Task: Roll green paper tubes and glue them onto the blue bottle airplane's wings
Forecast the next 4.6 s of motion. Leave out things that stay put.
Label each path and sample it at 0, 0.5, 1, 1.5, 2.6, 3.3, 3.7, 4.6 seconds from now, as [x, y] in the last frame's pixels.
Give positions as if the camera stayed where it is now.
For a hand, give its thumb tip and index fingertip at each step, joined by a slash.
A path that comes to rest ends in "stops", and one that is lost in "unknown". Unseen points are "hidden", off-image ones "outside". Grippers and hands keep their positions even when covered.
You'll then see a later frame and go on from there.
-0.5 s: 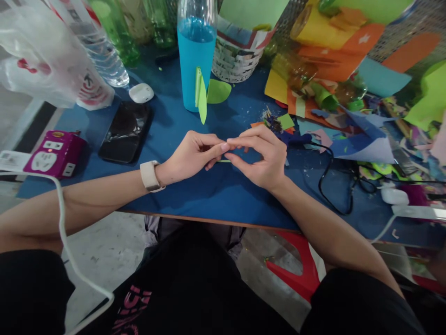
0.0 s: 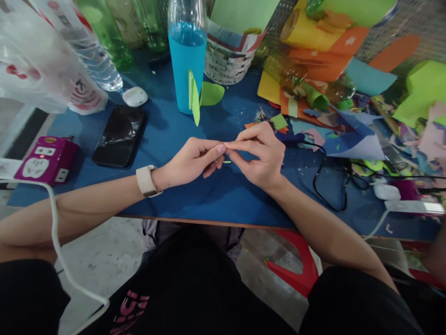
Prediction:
blue bottle airplane with green wings: [188, 61] [188, 61] [188, 61] [188, 61] [188, 48] stops
thin green paper tube: [226, 162] [226, 162] [226, 162] [226, 162] [215, 164] [214, 164] [215, 163] [218, 147]
left hand: [237, 145]/[219, 169] [233, 141]/[230, 162] [210, 140]/[216, 161] [183, 83]/[184, 116] [198, 102]/[189, 110] [212, 122]/[199, 122] [210, 160]/[215, 152] [216, 148]/[216, 147]
right hand: [226, 148]/[223, 148] [227, 145]/[226, 147] [279, 103]/[278, 109] [217, 168]/[214, 159] [217, 162]/[218, 167] [217, 158]/[218, 161] [217, 160]/[218, 161] [221, 148]/[218, 149]

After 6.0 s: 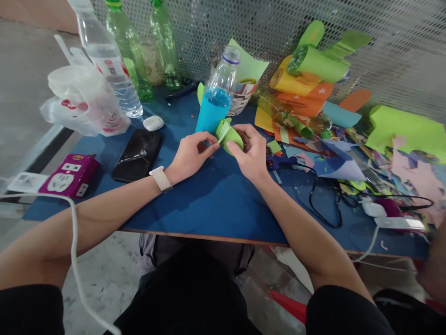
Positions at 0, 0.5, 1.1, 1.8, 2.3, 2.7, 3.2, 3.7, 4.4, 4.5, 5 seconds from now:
blue bottle airplane with green wings: [217, 100] [213, 100] [217, 104] [220, 105] [233, 105] [228, 107] [222, 105] stops
thin green paper tube: [223, 136] [221, 136] [231, 133] [235, 129] [249, 142] [248, 147] [236, 170] [225, 169] [235, 172] [236, 172] [232, 176]
left hand: [218, 145]/[216, 148] [222, 148]/[220, 154] [212, 135]/[195, 134] [212, 150]/[201, 145] [211, 143]/[198, 142] [219, 155]/[202, 158] [231, 172]/[225, 169] [226, 169]/[225, 171] [224, 168]/[222, 175] [225, 168]/[222, 175] [233, 169]/[222, 180]
right hand: [226, 139]/[229, 132] [224, 131]/[231, 142] [225, 132]/[238, 137] [227, 126]/[242, 137] [241, 140]/[247, 140] [238, 147]/[248, 142] [230, 176]/[237, 144] [234, 173]/[247, 159] [229, 173]/[250, 163] [228, 174]/[251, 165] [246, 167]/[254, 170]

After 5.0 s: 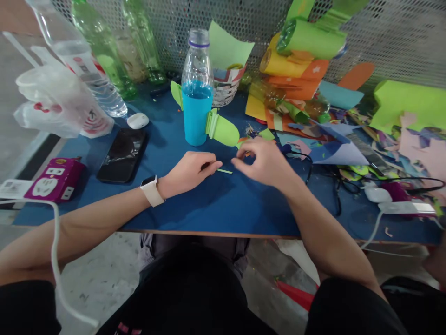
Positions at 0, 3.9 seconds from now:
dark blue hot glue gun: [286, 149] [248, 136]
left hand: [219, 163]/[208, 174] [223, 105]/[176, 88]
right hand: [234, 159]/[242, 162] [230, 140]/[243, 145]

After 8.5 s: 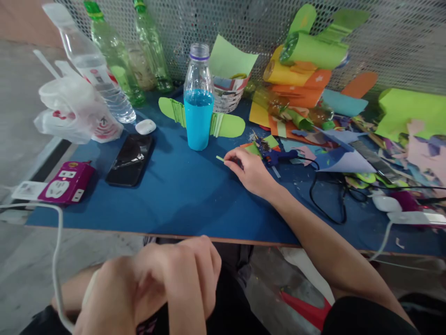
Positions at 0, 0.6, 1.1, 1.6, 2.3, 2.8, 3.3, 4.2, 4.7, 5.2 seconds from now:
thin green paper tube: [222, 160] [244, 146] [239, 109] [229, 121] [222, 129] [219, 127] stops
right hand: [225, 161]/[225, 163] [240, 145]/[240, 132] [237, 97]/[237, 89] [228, 119]/[229, 113] [221, 123]/[224, 114] [216, 127]/[223, 121] [213, 129]/[231, 136] [215, 129]/[230, 138] [215, 130]/[223, 135] [215, 130]/[230, 141]

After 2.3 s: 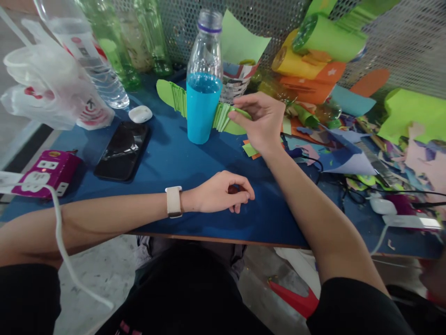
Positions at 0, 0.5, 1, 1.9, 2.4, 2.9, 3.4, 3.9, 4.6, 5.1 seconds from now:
right hand: [226, 114]/[229, 103] [220, 117]/[227, 112] [217, 120]/[235, 129] [219, 120]/[233, 131] [219, 121]/[226, 128] [219, 122]/[233, 135] [216, 125]/[234, 135] [216, 126]/[230, 132] [210, 132]/[225, 130] [211, 131]/[221, 126]

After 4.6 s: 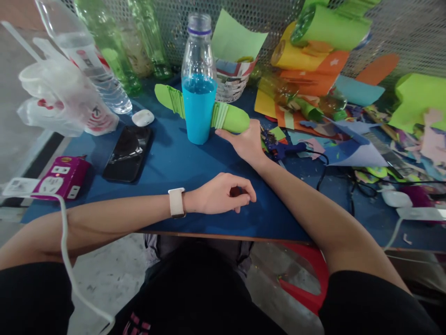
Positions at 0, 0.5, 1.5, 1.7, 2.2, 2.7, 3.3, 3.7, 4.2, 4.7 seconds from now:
right hand: [210, 131]/[226, 129] [211, 130]/[221, 125] [245, 135]/[252, 106] [259, 137]/[269, 110] [256, 135]/[262, 123] [238, 146]/[243, 150] [227, 157]/[235, 162] [231, 152]/[229, 150] [227, 155]/[236, 154] [228, 156]/[232, 154]

